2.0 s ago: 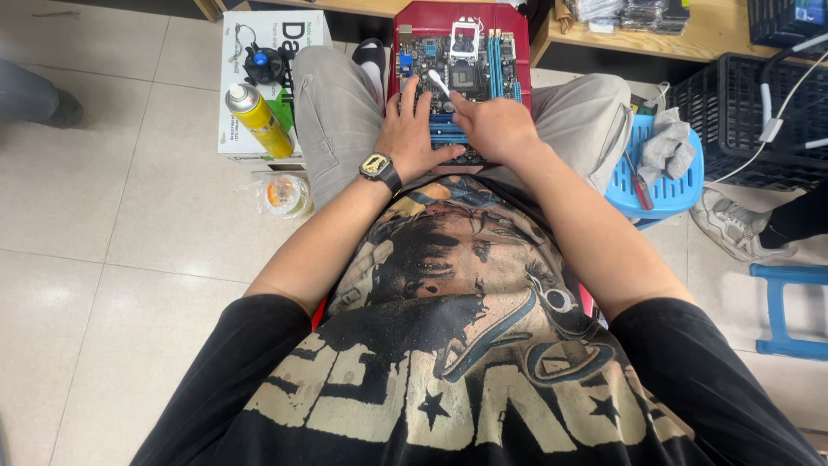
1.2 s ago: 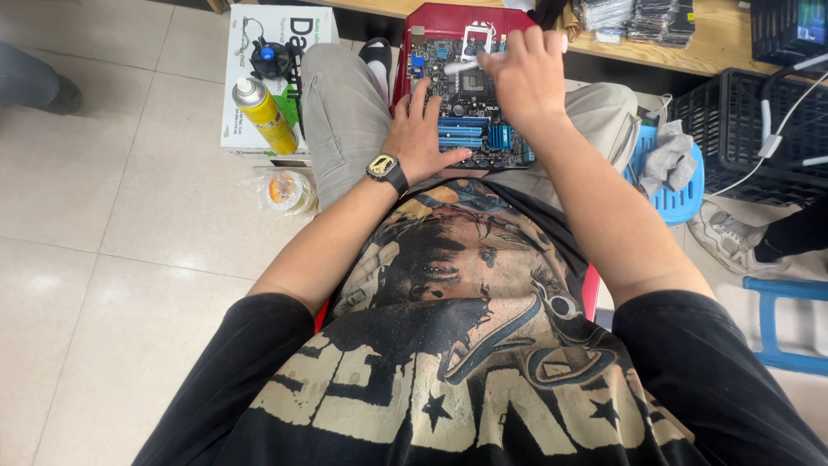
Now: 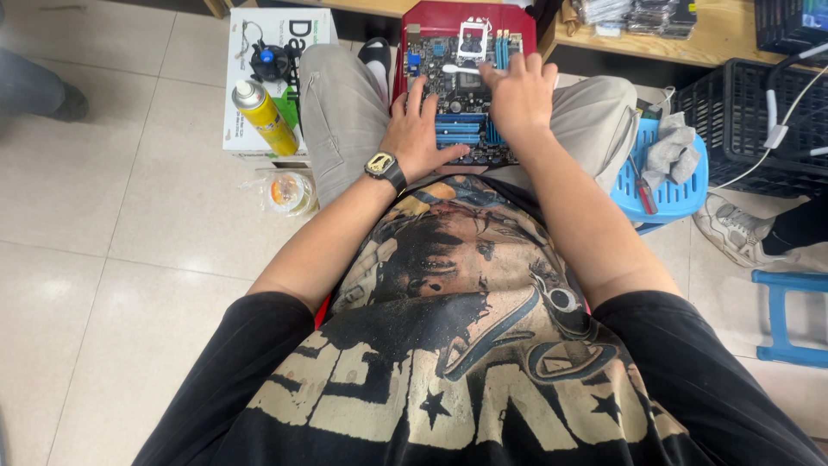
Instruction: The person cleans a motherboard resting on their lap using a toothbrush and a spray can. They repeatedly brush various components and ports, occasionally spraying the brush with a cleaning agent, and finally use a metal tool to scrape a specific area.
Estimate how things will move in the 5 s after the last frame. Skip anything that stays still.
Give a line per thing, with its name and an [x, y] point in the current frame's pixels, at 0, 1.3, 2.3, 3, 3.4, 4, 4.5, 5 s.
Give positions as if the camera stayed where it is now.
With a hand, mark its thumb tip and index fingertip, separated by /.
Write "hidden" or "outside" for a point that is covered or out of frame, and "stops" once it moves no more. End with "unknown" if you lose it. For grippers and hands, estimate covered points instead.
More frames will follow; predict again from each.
white toothbrush: [474, 71] [473, 68] [461, 98] [469, 109] [470, 88] [486, 86] [469, 86] [538, 118]
left hand: [470, 148]/[435, 97] [470, 150]/[437, 100] [467, 146]/[437, 101] [464, 146]/[437, 99] [460, 150]/[434, 96] [462, 152]/[435, 96] [460, 149]/[435, 96] [407, 77]/[380, 66]
right hand: [510, 89]/[483, 67] [493, 82]/[482, 70] [468, 117]/[467, 109] [479, 127]/[473, 109] [511, 105]/[482, 81] [526, 98]/[497, 80] [498, 97]/[478, 84] [551, 135]/[543, 122]

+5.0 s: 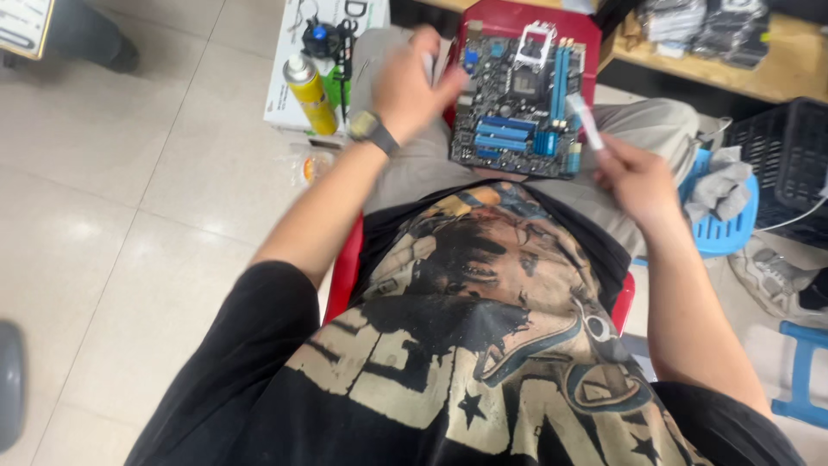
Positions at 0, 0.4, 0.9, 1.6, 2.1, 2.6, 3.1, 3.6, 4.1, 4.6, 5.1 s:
white toothbrush: [591, 132] [597, 143] [582, 145] [545, 120] [532, 116] [530, 116] [530, 115] [530, 116] [531, 119] [548, 89] [520, 93]
yellow spray can: [312, 97] [317, 96] [317, 71] [472, 104] [479, 109] [474, 110] [474, 111] [475, 112] [469, 109] [314, 21] [303, 72]
left hand: [464, 72]/[438, 58] [330, 88]/[287, 58] [331, 65]/[294, 50] [497, 95]/[488, 16] [500, 102]/[504, 33] [492, 96]/[496, 36] [491, 98]/[496, 39] [491, 98]/[496, 40] [485, 95]/[489, 30] outside [314, 56]/[265, 28]
right hand: [602, 151]/[595, 136] [591, 166]/[587, 139] [580, 168]/[578, 146] [543, 150]/[542, 107] [533, 148]/[531, 105] [528, 142]/[527, 102] [528, 141]/[525, 101] [528, 142]/[525, 101] [531, 147]/[527, 106] [556, 113]/[555, 91] [531, 126]/[525, 103]

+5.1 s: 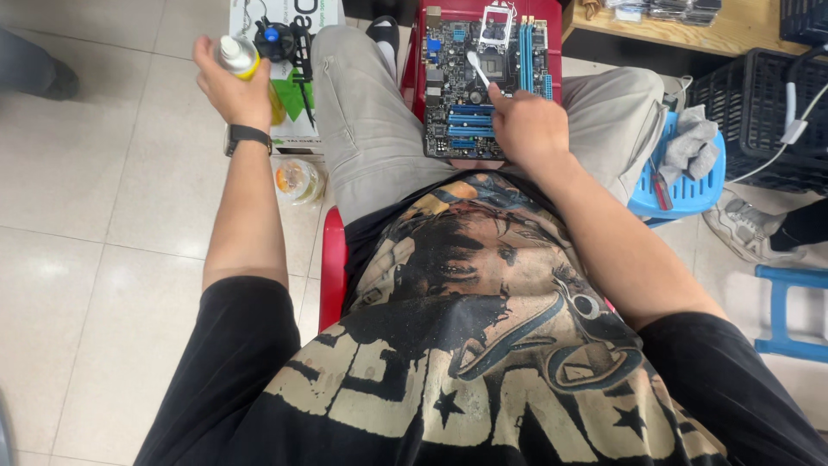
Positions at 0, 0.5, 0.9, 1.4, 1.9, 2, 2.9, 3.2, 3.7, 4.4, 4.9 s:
black and blue motherboard: [486, 88] [486, 88] [486, 88] [484, 88] [488, 86] [488, 89] [487, 87] [486, 86] [485, 89] [469, 79] [472, 76]
white toothbrush: [484, 78] [490, 73] [482, 91] [464, 92] [465, 94] [465, 91] [465, 77] [465, 90] [480, 68] [512, 49] [516, 70]
yellow spray can: [255, 80] [266, 101] [269, 99] [262, 95] stops
left hand: [264, 62]/[207, 38] [274, 83]/[227, 60] [272, 68]/[219, 46] [450, 166]/[442, 73] [457, 166]/[446, 76] [459, 165]/[447, 78] [458, 167]/[445, 84] [458, 165]/[445, 85] [452, 161]/[444, 79] [487, 108]/[468, 42] [480, 157]/[483, 90]
right hand: [499, 111]/[490, 88] [501, 98]/[499, 76] [492, 112]/[489, 92] [474, 121]/[471, 102] [474, 123]/[470, 105] [474, 117]/[473, 107] [482, 117]/[472, 88] [479, 118]/[473, 97] [491, 93]/[486, 76] [522, 75]/[519, 53] [523, 95]/[519, 82]

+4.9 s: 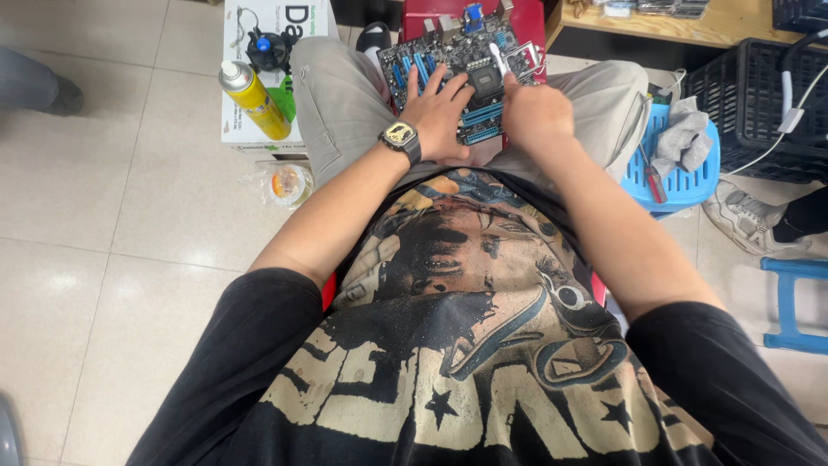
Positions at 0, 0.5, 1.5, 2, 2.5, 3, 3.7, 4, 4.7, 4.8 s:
black and blue motherboard: [459, 75] [459, 77] [444, 68] [432, 64] stops
white toothbrush: [503, 67] [505, 72] [528, 71] [486, 71] [492, 93] [491, 101] [487, 102] [475, 70] stops
left hand: [471, 155]/[471, 88] [470, 158]/[472, 91] [378, 86]/[427, 89] [449, 147]/[463, 71] [452, 134]/[457, 86] stops
right hand: [511, 91]/[507, 79] [514, 99]/[512, 90] [542, 94]/[536, 76] [502, 92]/[494, 74] [502, 114]/[497, 98] [501, 131]/[498, 115] [499, 126]/[494, 120] [483, 101]/[482, 87] [489, 99]/[483, 83] [487, 103]/[483, 91]

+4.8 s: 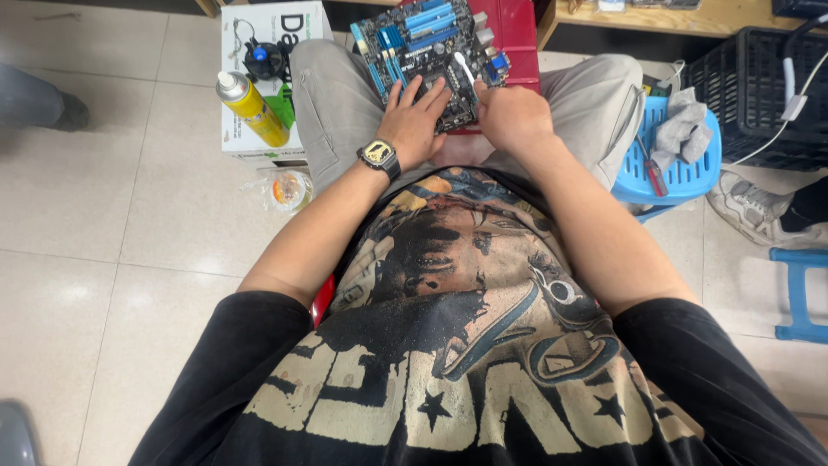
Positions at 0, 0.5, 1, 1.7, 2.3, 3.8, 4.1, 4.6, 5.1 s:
white toothbrush: [468, 74] [467, 88] [484, 104] [480, 111] [474, 83] [491, 81] [504, 113] [494, 112] [498, 121]
right hand: [480, 102]/[476, 91] [481, 113]/[475, 101] [495, 137]/[492, 116] [493, 133]/[483, 112] [489, 113]/[483, 89] [500, 117]/[496, 99] [512, 149]/[509, 129] [498, 149]/[497, 128] [511, 161]/[503, 131]

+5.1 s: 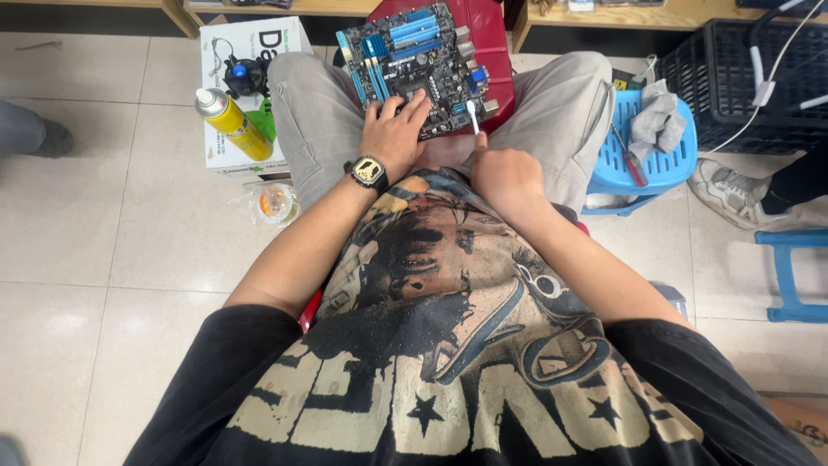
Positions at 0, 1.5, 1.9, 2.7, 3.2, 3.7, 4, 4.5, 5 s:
black and blue motherboard: [408, 74] [406, 70] [406, 71] [405, 69] [406, 68] [423, 55] [416, 57] [433, 53] [450, 60]
white toothbrush: [475, 123] [480, 93] [475, 109] [481, 103] [483, 99] [498, 127] [483, 123] [446, 136] [430, 128]
left hand: [426, 141]/[428, 99] [438, 120]/[437, 96] [453, 130]/[438, 95] [459, 130]/[438, 93] [435, 127]/[437, 96] [391, 107]/[398, 60] [435, 126]/[393, 57] [422, 130]/[390, 63] [424, 127]/[405, 70]
right hand: [490, 161]/[481, 133] [470, 127]/[482, 105] [463, 133]/[475, 118] [471, 139]/[471, 138] [480, 129]/[488, 129] [516, 138]/[516, 159] [500, 131]/[492, 127] [460, 148]/[452, 147] [441, 140]/[438, 134]

